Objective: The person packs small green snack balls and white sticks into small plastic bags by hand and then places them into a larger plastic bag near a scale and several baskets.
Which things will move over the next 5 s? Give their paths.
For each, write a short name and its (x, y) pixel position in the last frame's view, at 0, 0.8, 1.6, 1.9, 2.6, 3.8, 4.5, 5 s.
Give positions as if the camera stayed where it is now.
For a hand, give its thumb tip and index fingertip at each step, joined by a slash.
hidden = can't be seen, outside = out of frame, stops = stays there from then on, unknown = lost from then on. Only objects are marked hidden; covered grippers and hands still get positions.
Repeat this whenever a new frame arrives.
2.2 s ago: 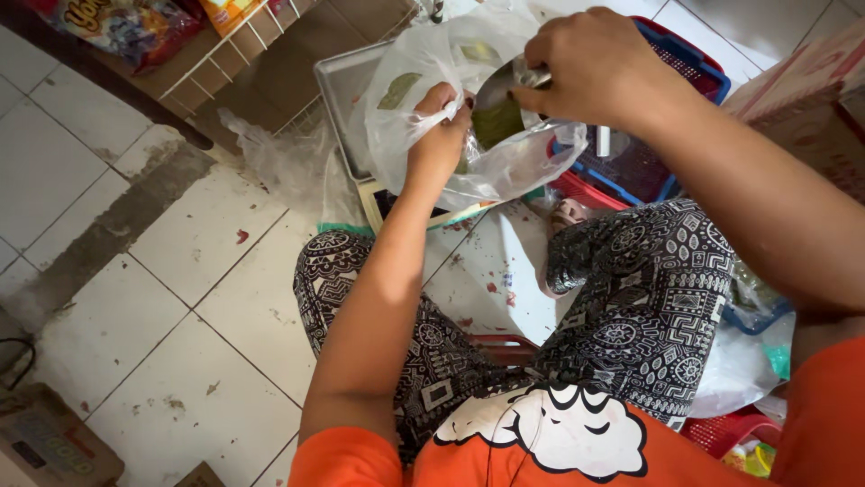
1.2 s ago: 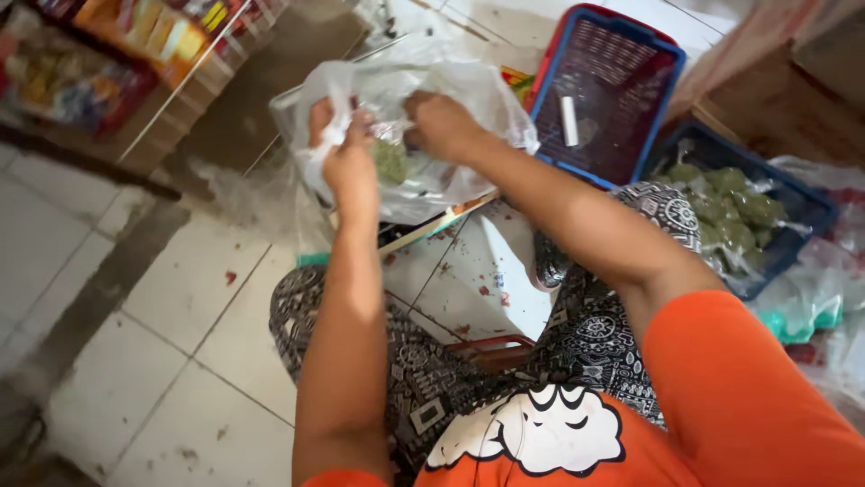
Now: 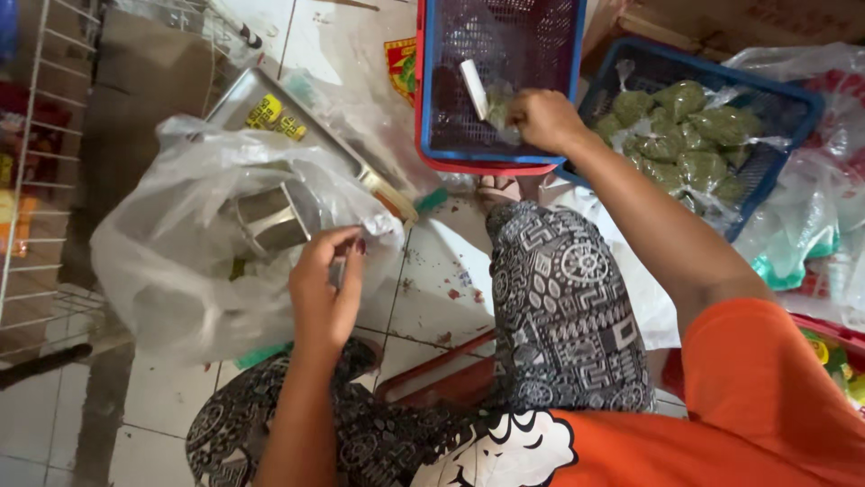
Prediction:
small clear bag of green beans: (503, 111) (486, 129) stops
small clear bag of green beans: hidden (477, 67) (319, 248) (325, 259) (254, 263) (334, 278) (319, 284) (325, 267)
left hand: (358, 247)/(358, 228) (391, 252)/(390, 228) (297, 258)/(293, 248) (327, 267)/(323, 259) (123, 311)/(126, 312) (329, 300)/(301, 284) (284, 301)/(283, 285) (317, 273)/(307, 265)
right hand: (520, 120)/(509, 118) (480, 91)/(492, 91) (329, 252)/(314, 226) (331, 275)/(291, 225) (378, 204)/(367, 193) (337, 242)/(351, 238) (349, 248)/(338, 248) (346, 266)/(337, 252)

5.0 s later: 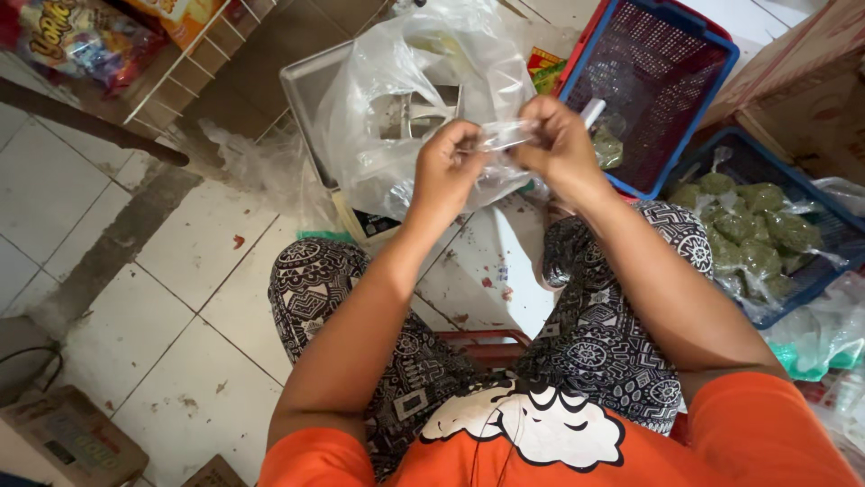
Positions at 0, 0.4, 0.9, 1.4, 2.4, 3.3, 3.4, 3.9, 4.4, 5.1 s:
metal scoop: (419, 112) (419, 112) (393, 93) (409, 82) (428, 108) (430, 111) (431, 106) (416, 92) (426, 70) (415, 68)
large translucent white plastic bag: (422, 106) (422, 106) (391, 94) (398, 101) (413, 103) (412, 123) (412, 123) (412, 123) (412, 123) (425, 96)
small clear bag of green beans: (500, 142) (495, 145) (370, 91) (372, 110) (360, 76) (424, 115) (426, 118) (422, 114) (401, 127) (368, 107)
left hand: (488, 146)/(484, 135) (491, 158)/(483, 145) (348, 109)/(345, 94) (359, 117)/(346, 92) (348, 74)/(337, 63) (419, 92)/(421, 80) (417, 88)/(418, 74) (413, 88)/(409, 70) (372, 81)/(378, 77) (335, 73)/(336, 69)
right hand: (516, 150)/(523, 130) (497, 139)/(505, 115) (415, 109)/(427, 92) (425, 94)/(424, 84) (500, 102)/(499, 117) (472, 88)/(497, 83) (471, 83)/(497, 78) (448, 70)/(468, 58) (450, 57)/(481, 43) (425, 70)/(427, 52)

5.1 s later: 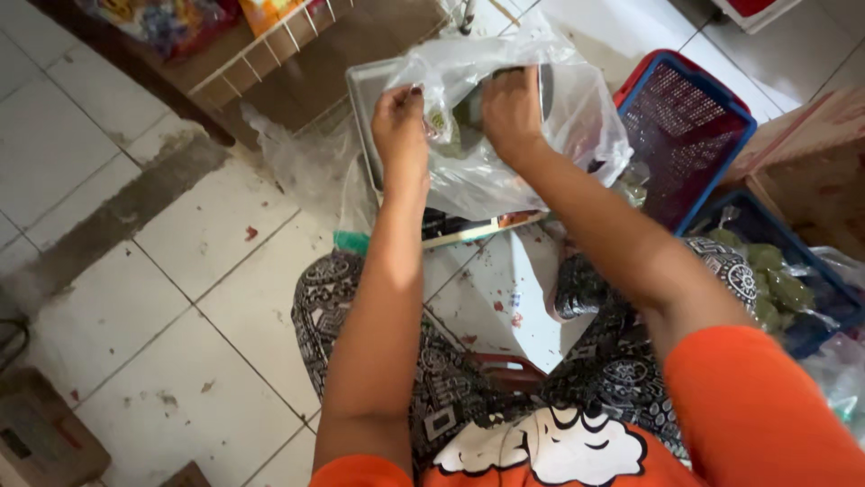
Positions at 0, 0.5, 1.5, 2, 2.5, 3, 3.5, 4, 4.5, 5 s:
metal scoop: (487, 100) (480, 132) (519, 120) (497, 110) (524, 98) (518, 125) stops
large translucent white plastic bag: (507, 129) (503, 141) (496, 154) stops
small clear bag of green beans: (441, 129) (438, 135) (477, 150) (472, 159) (464, 164) (469, 149) (679, 178) (655, 194) (646, 201) (646, 201)
left hand: (418, 92)/(418, 88) (415, 89)/(415, 85) (480, 122)/(480, 110) (474, 120)/(471, 100) (457, 115)/(453, 95) (475, 107)/(473, 83) (536, 143)/(541, 135) (545, 146)/(548, 139) (553, 143)/(557, 136) (552, 153)/(559, 145)
right hand: (492, 103)/(497, 87) (483, 116)/(484, 118) (553, 99)/(567, 103) (520, 86)/(545, 86) (544, 74)/(566, 75) (485, 153)/(490, 98) (749, 151)/(746, 141) (695, 186)/(692, 178) (623, 179)/(621, 175) (654, 162)/(677, 165)

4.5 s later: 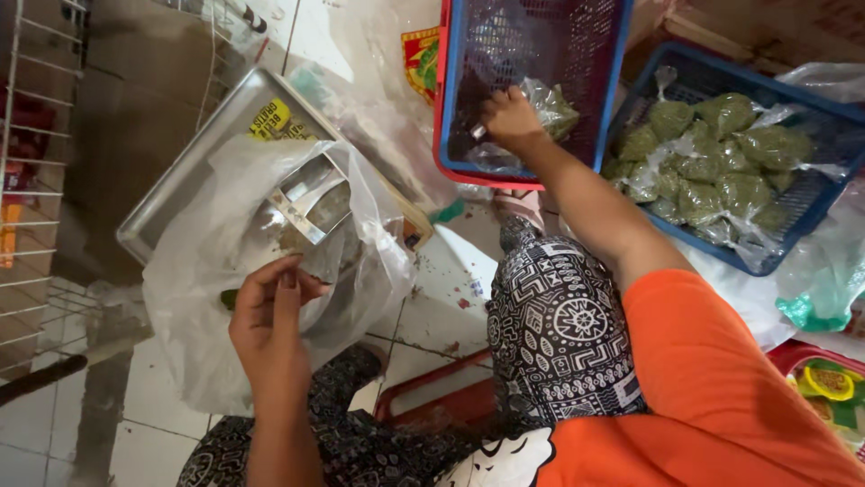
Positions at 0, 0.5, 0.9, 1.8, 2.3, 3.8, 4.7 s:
large translucent white plastic bag: (270, 264) (270, 264) (270, 264) (270, 264) (270, 264) (270, 264) (273, 286)
small clear plastic bag: hidden (494, 96) (489, 90) (359, 307) (312, 288) (321, 315) (297, 291)
white folded pack of plastic bags: (481, 129) (471, 131) (450, 166) stops
left hand: (291, 278)/(296, 259) (286, 305)/(291, 286) (295, 298)/(297, 281) (288, 314)/(279, 306) (209, 340)/(208, 333) (282, 329)/(277, 314) (282, 287)/(272, 280)
right hand: (493, 125)/(490, 121) (494, 117)/(521, 105) (495, 95)/(494, 87) (403, 289)/(380, 273) (409, 223)/(405, 223) (330, 264)/(315, 264) (316, 257)/(299, 240)

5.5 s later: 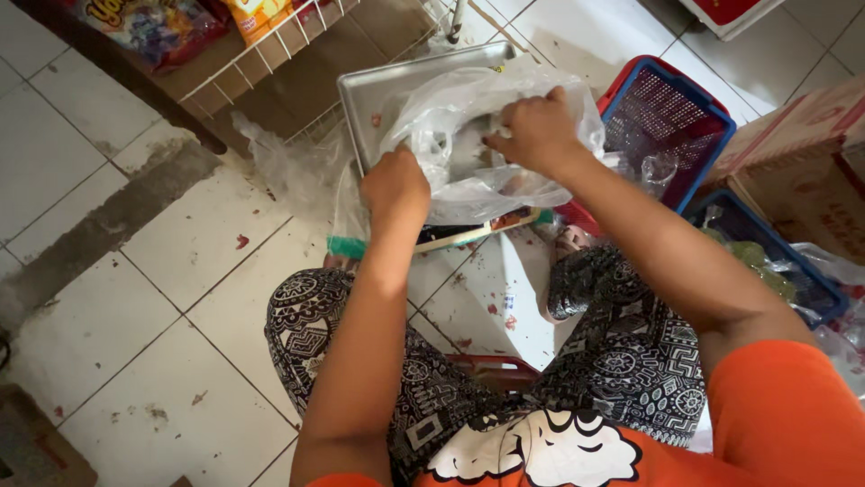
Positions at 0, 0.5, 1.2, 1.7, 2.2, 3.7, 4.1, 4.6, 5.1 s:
metal scoop: (480, 146) (483, 106) (486, 140) (542, 153) (633, 133) (510, 135) (480, 125) (466, 119) (464, 102)
large translucent white plastic bag: (487, 142) (489, 133) (490, 151) (482, 152) (474, 178) (478, 167) (477, 171) (468, 168) (467, 165)
small clear plastic bag: (426, 156) (424, 159) (423, 119) (459, 120) (535, 158) (478, 163) (461, 157) (449, 155) (439, 147)
left hand: (409, 166)/(404, 158) (399, 160)/(393, 153) (400, 101)/(395, 98) (428, 109)/(417, 101) (517, 154)/(510, 134) (476, 133)/(478, 129) (454, 124)/(457, 118) (439, 118)/(443, 121) (419, 113)/(420, 113)
right hand: (491, 142)/(515, 135) (476, 112)/(481, 95) (495, 116)/(500, 134) (571, 136)/(570, 147) (675, 115)/(667, 128) (523, 121)/(550, 112) (490, 103)/(509, 93) (473, 98)/(495, 91) (480, 96)/(503, 87)

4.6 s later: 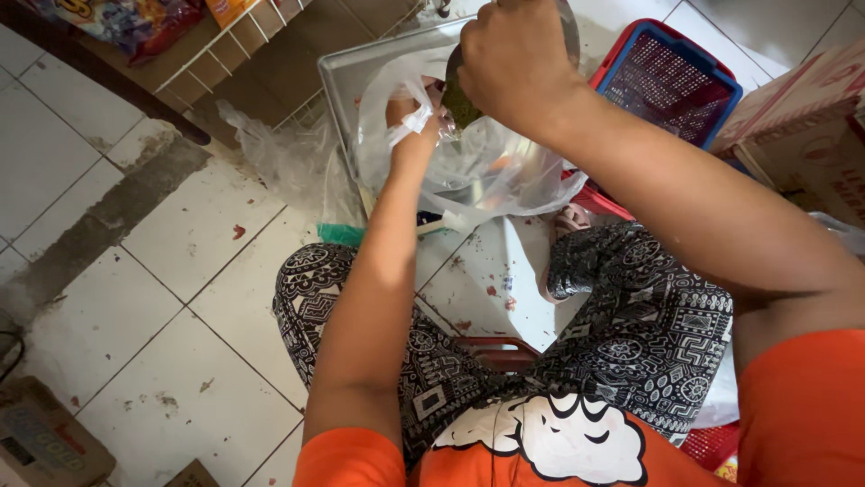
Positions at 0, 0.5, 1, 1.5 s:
metal scoop: (464, 88) (461, 69) (458, 105) (501, 95)
large translucent white plastic bag: (466, 138) (466, 134) (449, 132) (441, 128)
small clear plastic bag: (447, 129) (437, 120) (433, 118) hidden
left hand: (435, 91)/(440, 93) (414, 86)/(416, 86) (410, 85)/(407, 71) (481, 127)/(457, 99)
right hand: (470, 65)/(493, 57) (477, 62)/(501, 52) (479, 95)/(487, 80) (543, 156)/(543, 127)

